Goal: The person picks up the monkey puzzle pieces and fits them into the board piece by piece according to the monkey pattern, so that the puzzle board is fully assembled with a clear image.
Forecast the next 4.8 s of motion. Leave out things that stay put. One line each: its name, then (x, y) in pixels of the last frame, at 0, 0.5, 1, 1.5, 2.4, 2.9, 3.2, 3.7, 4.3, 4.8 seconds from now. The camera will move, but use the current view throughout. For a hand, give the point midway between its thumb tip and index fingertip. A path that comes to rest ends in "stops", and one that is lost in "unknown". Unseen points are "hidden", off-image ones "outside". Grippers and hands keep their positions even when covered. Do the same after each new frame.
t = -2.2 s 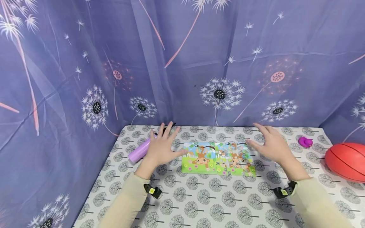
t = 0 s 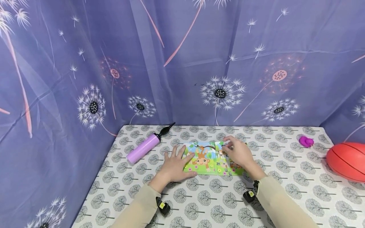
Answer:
puzzle piece with sky and green leaves: (220, 146) (219, 144) (207, 145) (193, 147) (190, 147) stops
right hand: (224, 144) (223, 142) (212, 144) (199, 145) (194, 146) (196, 146) (202, 146) (230, 143) stops

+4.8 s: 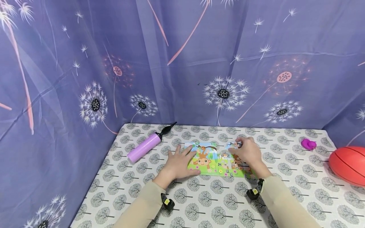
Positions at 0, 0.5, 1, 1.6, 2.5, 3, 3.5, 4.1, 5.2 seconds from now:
puzzle piece with branch and monkey tail: (232, 147) (231, 147) (233, 148) (230, 147) (215, 145) (202, 147) stops
right hand: (234, 145) (238, 144) (240, 146) (238, 146) (221, 143) (208, 144) (207, 146) (210, 145) (247, 142)

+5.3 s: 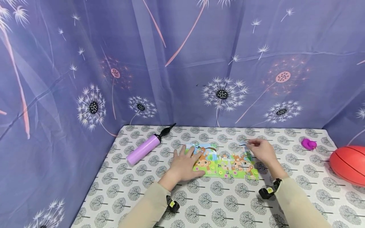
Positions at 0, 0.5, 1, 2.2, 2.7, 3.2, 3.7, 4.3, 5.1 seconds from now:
puzzle piece with sky and branch tip: (245, 149) (244, 148) (244, 147) (229, 147) (214, 148) stops
right hand: (248, 144) (245, 147) (248, 145) (234, 144) (219, 145) (215, 146) (213, 146) (224, 147) (227, 160)

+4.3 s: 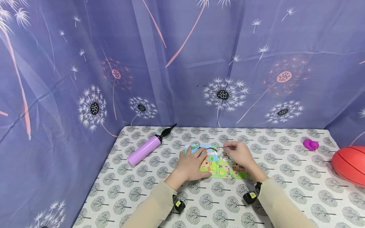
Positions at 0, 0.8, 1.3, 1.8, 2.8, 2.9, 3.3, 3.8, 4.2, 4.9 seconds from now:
puzzle piece with trees and little house: (226, 160) (225, 160) (225, 159) (225, 160) (224, 158) (223, 158) (213, 157) (200, 159) (194, 160) (192, 160)
right hand: (225, 148) (228, 160) (228, 160) (229, 161) (229, 156) (228, 155) (219, 153) (205, 156) (200, 157) (198, 157)

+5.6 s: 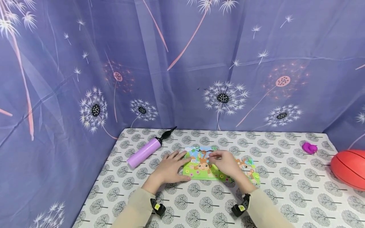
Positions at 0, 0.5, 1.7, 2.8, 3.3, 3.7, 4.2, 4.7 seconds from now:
puzzle piece with monkey face: (240, 163) (240, 163) (237, 164) (235, 163) (232, 160) (217, 161) (204, 160) (203, 161)
right hand: (211, 158) (236, 157) (239, 165) (238, 160) (236, 156) (222, 157) (208, 158) (205, 159)

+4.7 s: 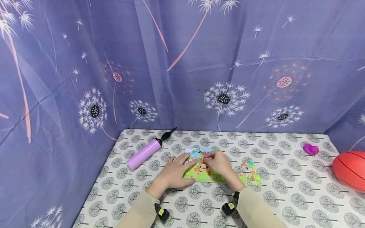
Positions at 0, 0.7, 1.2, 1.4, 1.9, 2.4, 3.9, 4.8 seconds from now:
puzzle piece with monkey ear and tree: (250, 165) (250, 165) (250, 165) (250, 165) (250, 165) (249, 164) (214, 162) (214, 163)
left hand: (198, 169) (199, 170) (201, 170) (202, 170) (205, 172) stops
right hand: (205, 160) (214, 157) (241, 155) (250, 157) (250, 164) (252, 163) (218, 160) (220, 160)

